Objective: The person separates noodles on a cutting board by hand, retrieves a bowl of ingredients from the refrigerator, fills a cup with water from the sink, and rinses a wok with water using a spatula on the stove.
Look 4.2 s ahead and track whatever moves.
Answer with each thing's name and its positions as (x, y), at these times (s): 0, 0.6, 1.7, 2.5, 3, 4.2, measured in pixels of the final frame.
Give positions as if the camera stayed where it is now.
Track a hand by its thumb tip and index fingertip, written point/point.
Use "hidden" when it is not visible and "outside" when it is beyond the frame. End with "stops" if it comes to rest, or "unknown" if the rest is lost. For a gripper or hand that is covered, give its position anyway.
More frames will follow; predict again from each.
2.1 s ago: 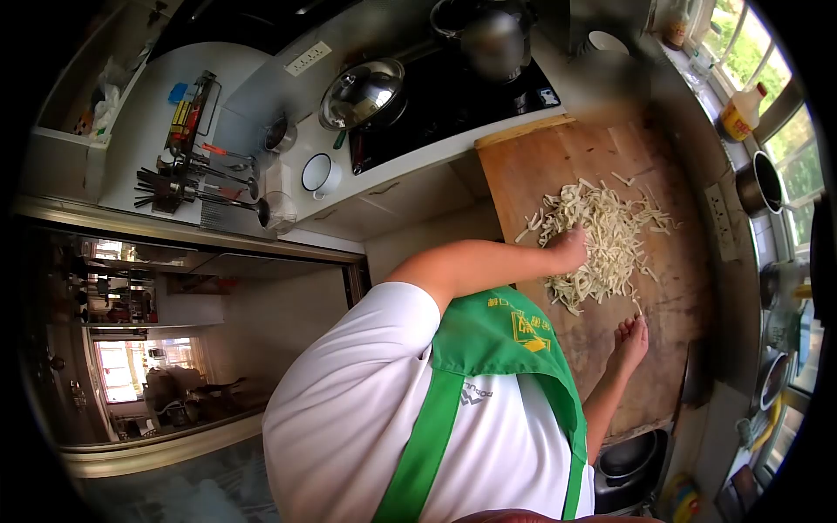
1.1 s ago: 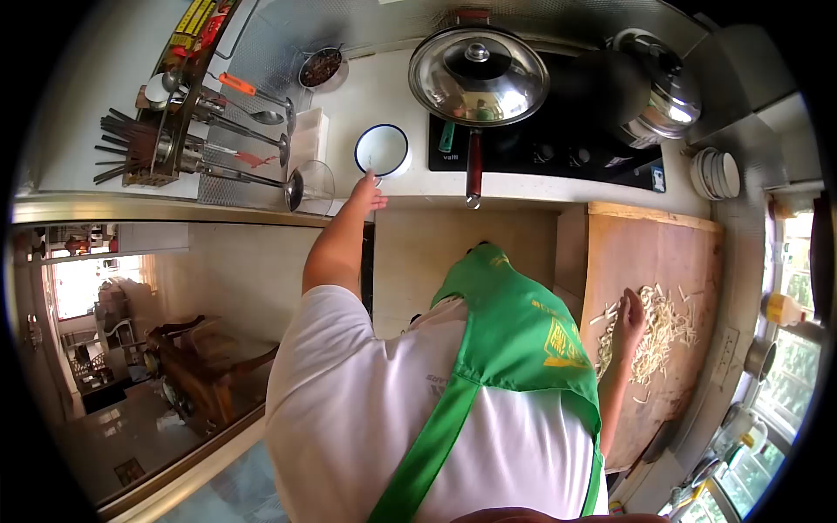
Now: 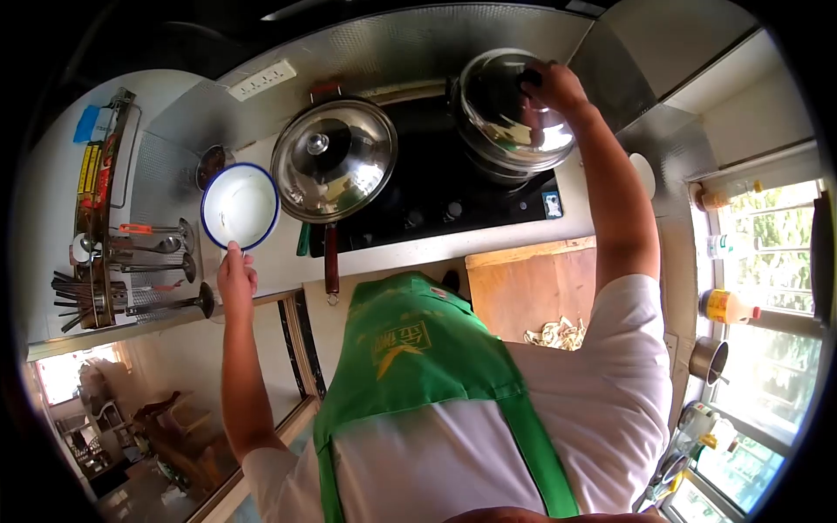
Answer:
white enamel mug with blue rim: (239, 207) (428, 51) (307, 101) (228, 260) (220, 276) (218, 272)
tall domed steel pot lid: (514, 105) (623, 85) (519, 80) (513, 90) (515, 99) (523, 105)
left hand: (233, 238)/(249, 248) (421, 76)/(395, 82) (274, 152)/(292, 167) (223, 293)/(241, 304) (219, 307)/(236, 321) (220, 304)/(237, 315)
right hand: (525, 81)/(528, 63) (665, 114)/(659, 101) (566, 83)/(575, 67) (535, 69)/(544, 53) (521, 75)/(529, 59) (488, 179)/(490, 170)

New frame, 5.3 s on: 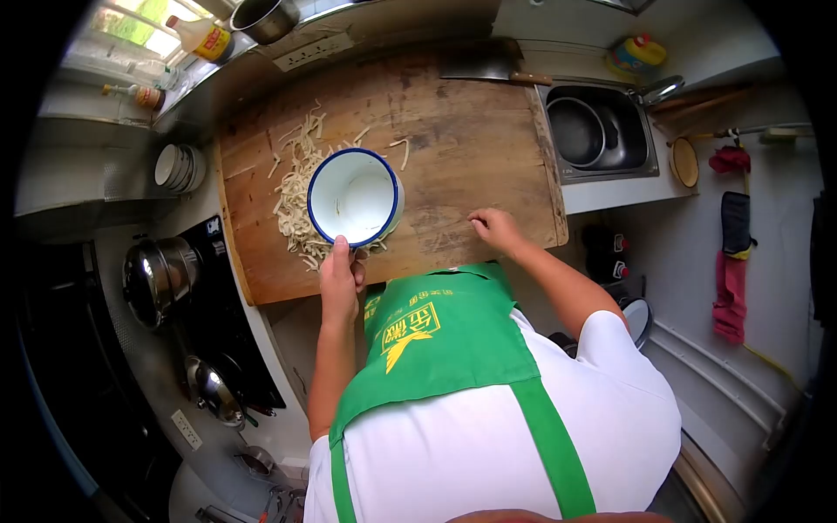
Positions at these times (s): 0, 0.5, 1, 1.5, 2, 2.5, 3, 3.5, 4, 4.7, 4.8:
white enamel mug with blue rim: (354, 199) (539, 128) (616, 104) (615, 105) (605, 114) (606, 112) (600, 119) (601, 120) (611, 113) (626, 111) (626, 110)
left hand: (338, 235)/(361, 247) (522, 145)/(514, 170) (608, 108)/(604, 125) (606, 112)/(604, 124) (599, 122)/(596, 136) (599, 122)/(599, 136) (594, 130)/(592, 144) (593, 130)/(592, 145) (605, 125)/(603, 140) (619, 125)/(616, 137) (618, 124)/(616, 137)
right hand: (475, 218)/(472, 214) (585, 199)/(587, 191) (635, 100)/(644, 88) (624, 107)/(619, 92) (629, 101)/(627, 90) (623, 101)/(621, 87) (624, 104)/(619, 90) stops

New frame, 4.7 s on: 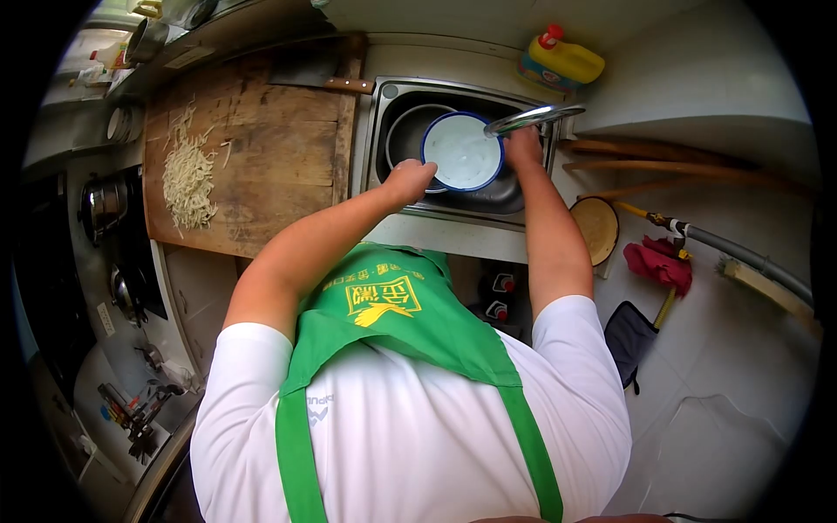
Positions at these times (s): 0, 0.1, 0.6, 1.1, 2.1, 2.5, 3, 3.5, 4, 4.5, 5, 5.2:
white enamel mug with blue rim: (462, 152) (462, 151) (447, 149) (287, 231) (100, 311) (78, 300) (73, 287) (70, 253) (70, 246) (65, 238) (67, 269) (71, 296)
tall domed steel pot lid: (96, 209) (96, 209) (96, 209) (96, 209) (96, 209) (94, 212) (88, 202) (75, 174) (77, 176) (78, 177) (83, 189) (86, 208)
left hand: (431, 169)/(426, 184) (430, 168)/(426, 183) (421, 168)/(417, 185) (311, 232)/(314, 244) (117, 320)/(125, 318) (93, 311)/(100, 309) (79, 295)/(85, 296) (68, 260)/(75, 262) (68, 251)/(72, 256) (69, 248)/(68, 253) (68, 277)/(77, 274) (78, 307)/(86, 303)
right hand: (509, 141)/(510, 127) (511, 140)/(510, 126) (540, 137)/(538, 126) (479, 224)/(479, 214) (121, 219)/(120, 218) (76, 229)/(73, 222) (64, 205)/(63, 203) (59, 184)/(60, 181) (60, 184)/(62, 181) (62, 184)/(64, 181) (66, 190)/(68, 178) (69, 209)/(66, 200)

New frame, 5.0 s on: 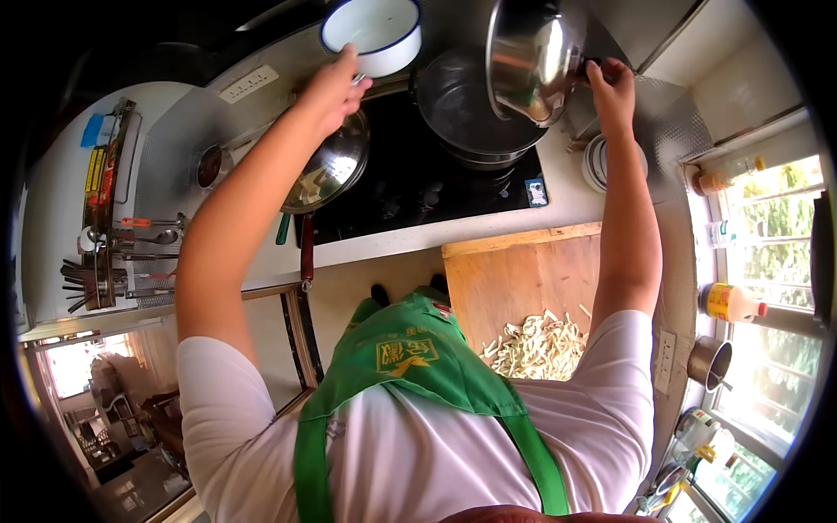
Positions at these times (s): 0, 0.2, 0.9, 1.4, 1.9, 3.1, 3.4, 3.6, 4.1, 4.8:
white enamel mug with blue rim: (373, 31) (300, 83) (215, 261) (246, 254) (248, 255) (248, 245) stops
tall domed steel pot lid: (536, 59) (497, 65) (483, 90) (484, 98) stops
shallow steel wok lid: (330, 163) (330, 163) (330, 163) (330, 163) (312, 149) (612, 292) (621, 285) (620, 283) (614, 281) (601, 292)
black wok with red-brown handle: (320, 196) (320, 196) (320, 196) (320, 196) (320, 196) (320, 196) (320, 196) (311, 152) (311, 152) (297, 201)
left hand: (354, 47)/(359, 67) (272, 115)/(289, 132) (213, 285)/(226, 292) (244, 273)/(252, 280) (246, 272)/(252, 279) (286, 264)/(305, 275) (303, 243)/(318, 254) (315, 237)/(318, 242) (322, 242)/(317, 246) (285, 317)/(280, 317)
right hand: (589, 62)/(602, 61) (541, 58)/(561, 46) (479, 64)/(485, 47) (309, 163)/(308, 146) (270, 139)/(274, 124) (601, 304)/(602, 298) (608, 298)/(608, 291) (608, 296)/(607, 289) (599, 306)/(596, 299) (583, 342)/(580, 331)

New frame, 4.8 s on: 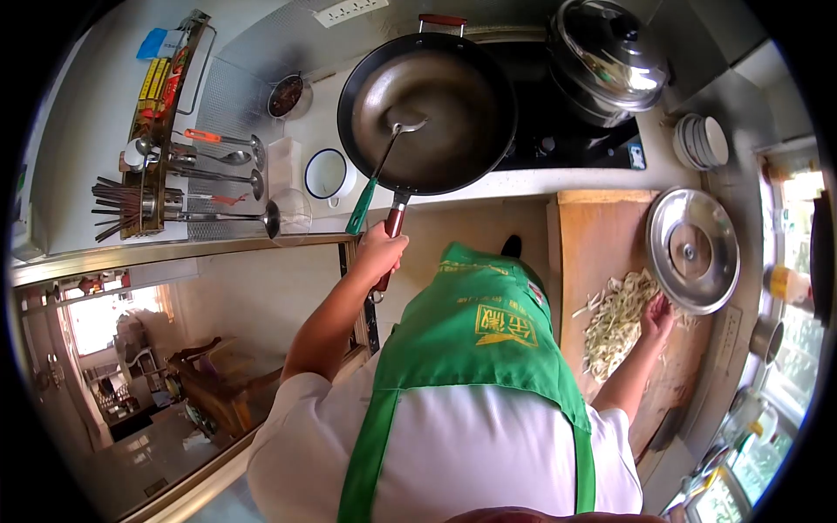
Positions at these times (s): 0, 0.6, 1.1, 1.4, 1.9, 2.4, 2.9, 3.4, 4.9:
shallow steel wok lid: (692, 250) (689, 278) stops
black wok with red-brown handle: (426, 114) (457, 224) (544, 377) (560, 442) (591, 481) (603, 485) (606, 487) (604, 477) (605, 476)
metal spatula with green handle: (379, 165) (379, 165) (379, 165) (379, 165) (379, 165) (379, 165) (379, 165) (379, 165) (598, 499)
left hand: (405, 239)/(397, 240) (359, 336)/(353, 331) (413, 435)/(409, 433) (458, 476)/(457, 474) (530, 486)/(534, 481) (551, 505)/(552, 501) (559, 509)/(559, 506) (556, 496)/(556, 492) (555, 489)/(555, 483)
right hand: (671, 299)/(669, 288) (603, 384)/(602, 370) (537, 482)/(539, 472) (498, 518)/(500, 510) outside/(500, 519) (571, 520)/(578, 520) (595, 505)/(605, 498) (582, 519)/(589, 513) (585, 509)/(591, 507)

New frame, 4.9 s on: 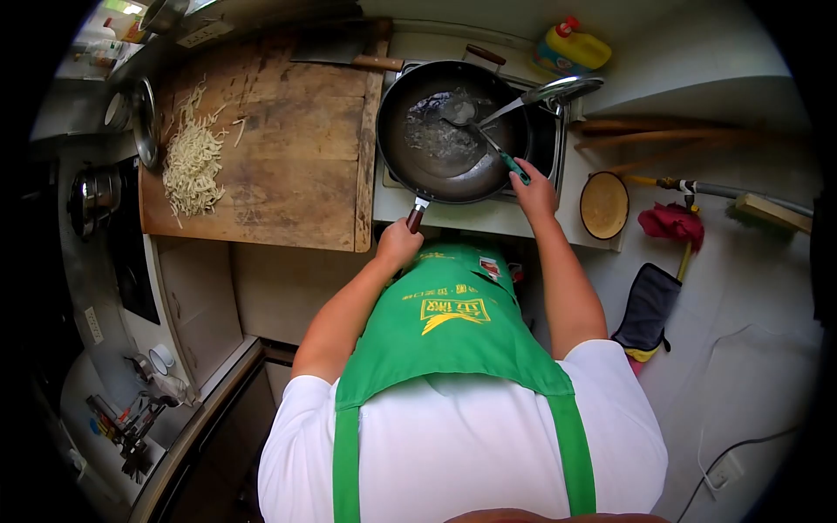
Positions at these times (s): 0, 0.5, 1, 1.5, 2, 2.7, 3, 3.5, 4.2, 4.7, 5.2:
metal spatula with green handle: (492, 141) (463, 179) (468, 183) (438, 139) (482, 172) (472, 131) (439, 157) (506, 184) (443, 159) (457, 172) (457, 172)
right hand: (510, 169)/(516, 155) (508, 207)/(508, 193) (501, 218)/(503, 200) (439, 174)/(439, 177) (487, 214)/(481, 215) (495, 163)/(493, 149) (466, 194)/(458, 190) (534, 215)/(530, 208) (455, 197)/(449, 205) (543, 140)/(537, 140) (561, 114)/(553, 111)

